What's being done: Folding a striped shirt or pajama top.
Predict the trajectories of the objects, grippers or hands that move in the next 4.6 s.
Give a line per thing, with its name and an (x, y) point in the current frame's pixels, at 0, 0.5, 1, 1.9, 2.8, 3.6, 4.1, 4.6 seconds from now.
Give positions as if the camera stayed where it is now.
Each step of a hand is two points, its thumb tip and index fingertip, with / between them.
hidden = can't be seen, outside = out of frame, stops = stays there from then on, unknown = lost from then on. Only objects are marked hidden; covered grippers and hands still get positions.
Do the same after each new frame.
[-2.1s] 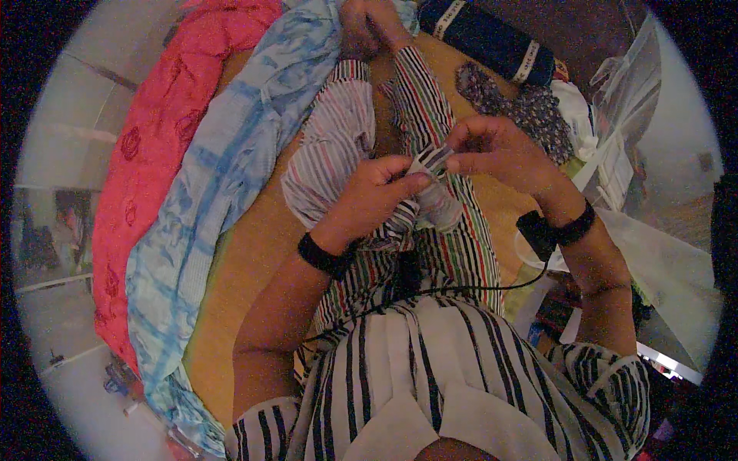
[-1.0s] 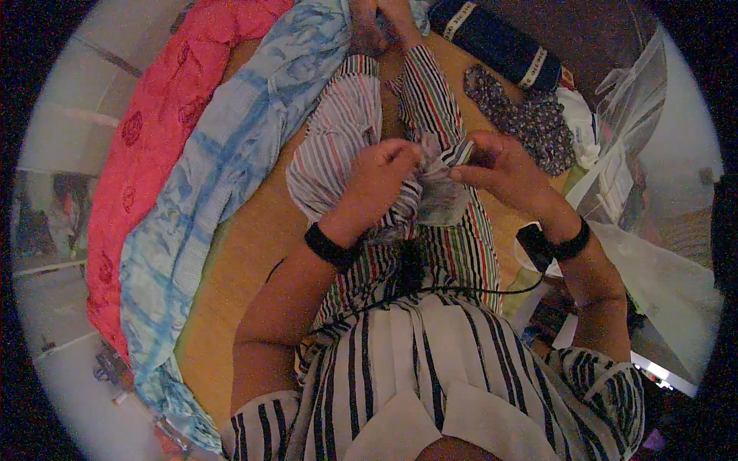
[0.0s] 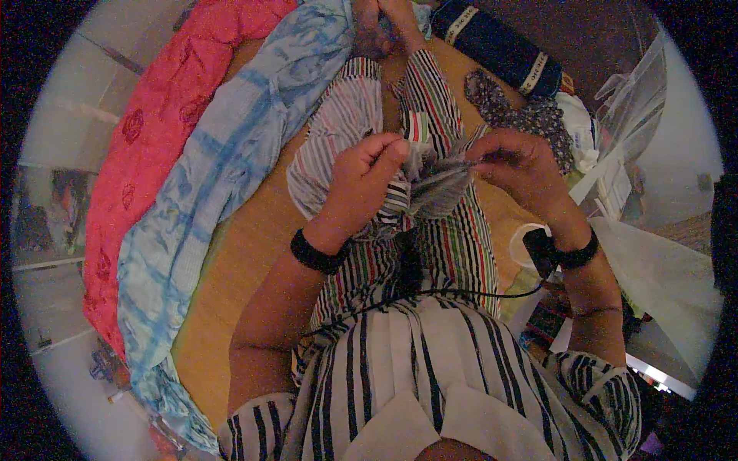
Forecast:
pale striped pajama garment: (375, 184) (374, 184) (345, 155) (356, 177) (356, 178) (355, 173) (339, 145) (364, 166)
left hand: (404, 147)/(404, 149) (397, 143)/(399, 145) (413, 157)/(409, 155) (434, 228)/(447, 208) (431, 244)/(448, 231) (453, 211)/(447, 206) (434, 117)/(423, 116) (461, 153)/(451, 160)
right hand: (476, 172)/(473, 157) (480, 182)/(478, 167) (499, 149)/(492, 137) (470, 229)/(473, 209) (466, 230)/(477, 214) (473, 229)/(491, 206) (511, 162)/(486, 122) (502, 183)/(476, 137)

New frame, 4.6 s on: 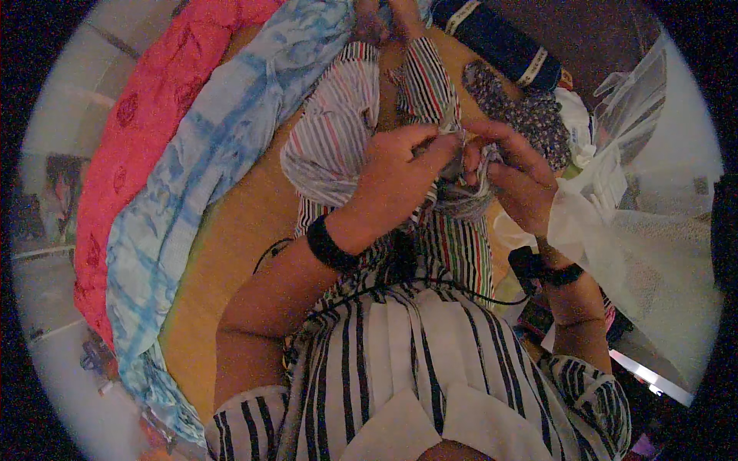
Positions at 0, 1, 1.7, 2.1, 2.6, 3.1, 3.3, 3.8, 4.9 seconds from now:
pale striped pajama garment: (348, 152) (344, 158) (389, 161) (317, 15) (330, 15) (330, 81) (334, 83) outside outside
left hand: (450, 142)/(440, 149) (446, 155)/(438, 161) (368, 112)/(357, 101) unknown
right hand: (492, 174)/(466, 126) (467, 163)/(462, 130) (532, 104)/(532, 81) (629, 20)/(623, 12) unknown

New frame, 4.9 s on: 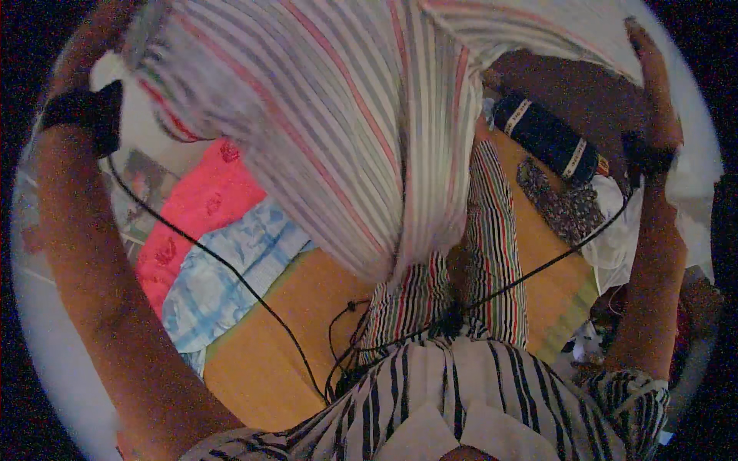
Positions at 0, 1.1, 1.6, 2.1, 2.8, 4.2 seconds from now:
pale striped pajama garment: (375, 104) (421, 203) (444, 237) (432, 251) (420, 236) (423, 233)
left hand: outside (366, 250)/(376, 242) (393, 316)/(407, 308) (416, 341)/(424, 339) (413, 341)/(419, 336) (451, 300)/(440, 273)
right hand: (614, 49)/(614, 48) (566, 187)/(563, 182) (609, 185)/(607, 177) (521, 123)/(522, 110) (582, 163)/(580, 153) (473, 215)/(468, 214)

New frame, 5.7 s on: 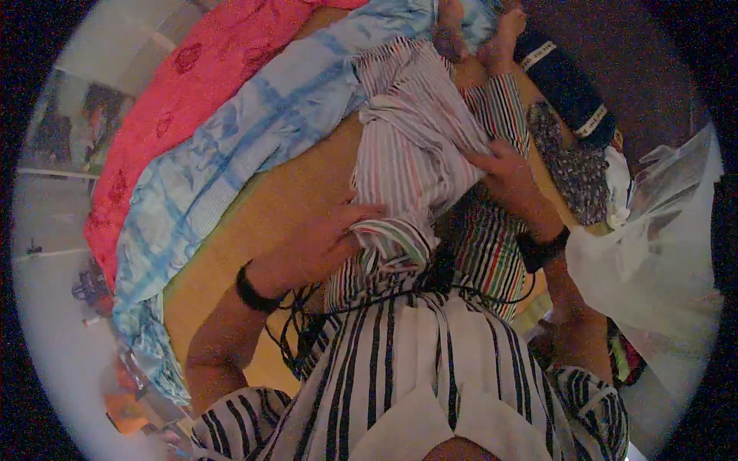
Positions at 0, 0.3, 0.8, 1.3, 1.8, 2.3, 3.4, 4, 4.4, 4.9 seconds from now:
pale striped pajama garment: (413, 161) (409, 190) (410, 186) (421, 125) (417, 124) (421, 15) (422, 55) (431, 145) (428, 148) (440, 147)
left hand: (359, 241)/(383, 221) (350, 287)/(368, 263) (349, 267)/(360, 242) (353, 102)/(377, 109) (375, 134)/(383, 123) outside outside (373, 133)/(385, 112) (367, 134)/(379, 107) (397, 146)/(409, 119)
right hand: (487, 177)/(469, 156) (491, 220)/(472, 206) (472, 230)/(453, 217) (485, 140)/(475, 139) (479, 133)/(471, 125) outside (547, 15)/outside (539, 114)/(504, 80) (563, 132)/(536, 93) (555, 142)/(532, 102)

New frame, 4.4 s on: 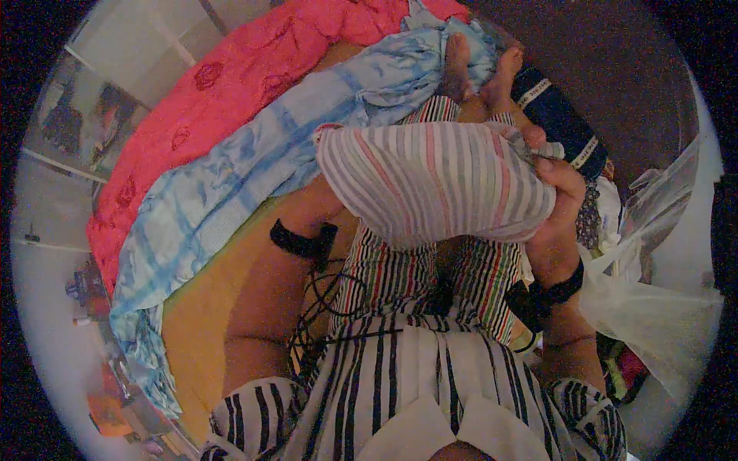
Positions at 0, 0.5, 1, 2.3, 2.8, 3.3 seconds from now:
pale striped pajama garment: (436, 182) (446, 182) (451, 192) (417, 169) (427, 181) (433, 190)
left hand: (381, 168)/(393, 144) (407, 180)/(418, 156) (417, 188)/(427, 164) (407, 182)/(418, 158) (413, 190)/(424, 166) (426, 199)/(438, 175)
right hand: (548, 167)/(527, 136) (541, 176)/(523, 144) (541, 172)/(526, 138) (497, 157)/(489, 134) (526, 136)/(520, 107) (504, 177)/(510, 131)

